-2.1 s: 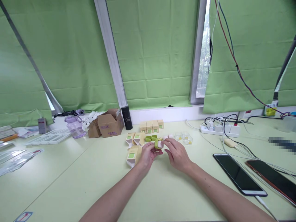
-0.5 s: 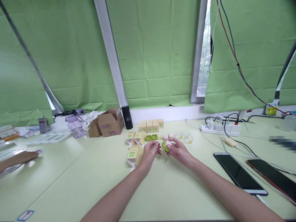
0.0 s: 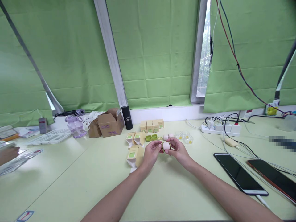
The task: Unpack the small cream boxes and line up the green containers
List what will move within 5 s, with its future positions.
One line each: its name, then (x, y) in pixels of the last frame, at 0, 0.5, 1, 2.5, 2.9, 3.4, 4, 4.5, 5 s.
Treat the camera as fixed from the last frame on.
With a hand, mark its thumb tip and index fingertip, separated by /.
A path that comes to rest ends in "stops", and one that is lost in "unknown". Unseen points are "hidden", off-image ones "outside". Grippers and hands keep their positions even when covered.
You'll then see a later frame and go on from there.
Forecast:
green plastic container: (163, 147) (163, 147) hidden (162, 145) (162, 144) (163, 145) (158, 141) stops
pale pink rounded insert: (166, 146) (165, 146) (166, 147) (166, 146) (166, 144) (168, 142) (172, 139) (173, 139) (175, 137)
left hand: (164, 144)/(162, 143) (164, 145)/(164, 142) (164, 146)/(165, 142) (167, 149)/(164, 140) (167, 147)/(164, 141) (165, 147)/(162, 141) (160, 142)/(156, 136) stops
right hand: (164, 150)/(167, 142) (165, 150)/(165, 141) (166, 149)/(161, 142) (165, 147)/(164, 142) (165, 145)/(163, 142) (168, 141)/(166, 140) (175, 138)/(170, 136) (173, 140)/(172, 136) (171, 140)/(172, 133)

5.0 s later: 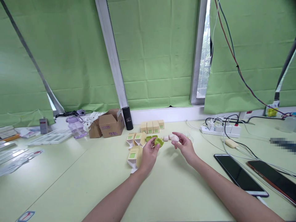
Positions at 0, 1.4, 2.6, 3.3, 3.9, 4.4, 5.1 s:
green plastic container: (159, 142) (159, 142) (159, 142) (163, 143) (165, 145) stops
left hand: (161, 143)/(157, 138) (161, 144)/(157, 138) (161, 146)/(156, 138) (163, 145)/(162, 145) (163, 144)/(162, 144) (163, 146)/(161, 142) (163, 147)/(163, 143)
right hand: (171, 141)/(173, 134) (178, 142)/(170, 137) (167, 148)/(165, 140) stops

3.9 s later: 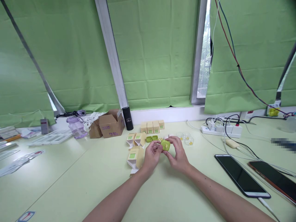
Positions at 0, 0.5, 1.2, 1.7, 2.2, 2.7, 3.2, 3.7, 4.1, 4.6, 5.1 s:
left hand: (163, 145)/(162, 144) (163, 146)/(161, 142) (163, 147)/(163, 143) (162, 146)/(163, 147) (162, 147)/(163, 149) (162, 147)/(163, 149) (162, 147)/(163, 145) (163, 149)/(161, 139) (164, 151)/(164, 140) (164, 152)/(165, 143) (165, 153)/(167, 144)
right hand: (166, 151)/(165, 141) (166, 150)/(165, 141) (166, 150)/(165, 140) (165, 151)/(165, 141) (165, 152)/(164, 142) (165, 153)/(163, 143) (165, 149)/(163, 140) (166, 150)/(166, 137) (167, 150)/(166, 139) (169, 148)/(164, 146) (170, 148)/(166, 148)

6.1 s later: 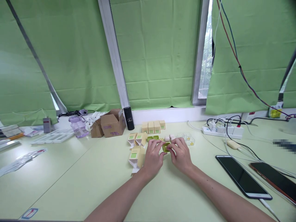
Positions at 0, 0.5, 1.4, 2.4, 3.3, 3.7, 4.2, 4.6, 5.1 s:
green plastic container: (166, 147) (165, 147) (153, 138) (153, 139) (157, 139) (158, 140) (156, 140) (158, 143) (158, 143)
left hand: (164, 151)/(167, 143) (163, 150)/(166, 142) (154, 142)/(151, 135) (155, 142)/(152, 135) (155, 139)/(156, 143) (158, 140)/(158, 145) (154, 142)/(155, 146) stops
right hand: (171, 147)/(168, 149) (170, 147)/(167, 149) (168, 142)/(166, 144) (166, 140)/(164, 142) (167, 157)/(164, 157) stops

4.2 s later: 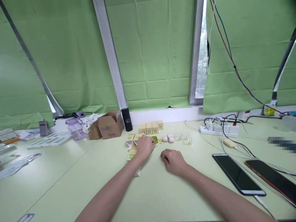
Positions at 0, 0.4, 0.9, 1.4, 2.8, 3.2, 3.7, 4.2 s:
left hand: (152, 143)/(153, 146) (151, 145)/(152, 146) (152, 145)/(153, 147) (153, 146)/(154, 148) (161, 158)/(162, 161) stops
right hand: (165, 158)/(162, 158) (165, 158)/(162, 158) (165, 158)/(162, 158) (166, 156)/(163, 156) (166, 140)/(164, 135) (171, 131)/(169, 128) (165, 128)/(163, 123) (163, 129)/(160, 122)

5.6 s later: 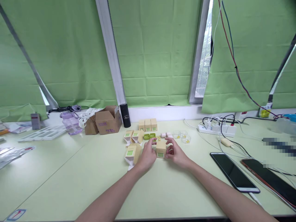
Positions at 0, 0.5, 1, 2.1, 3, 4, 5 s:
left hand: (153, 151)/(157, 139) (153, 149)/(156, 141) (153, 148)/(155, 142) (160, 153)/(157, 142) (162, 150)/(160, 141) (161, 150)/(166, 146) (163, 153)/(161, 143)
right hand: (166, 156)/(165, 141) (167, 153)/(167, 143) (169, 149)/(168, 143) (170, 148)/(168, 141) (167, 146)/(167, 139) (167, 153)/(166, 141) (175, 138)/(174, 135)

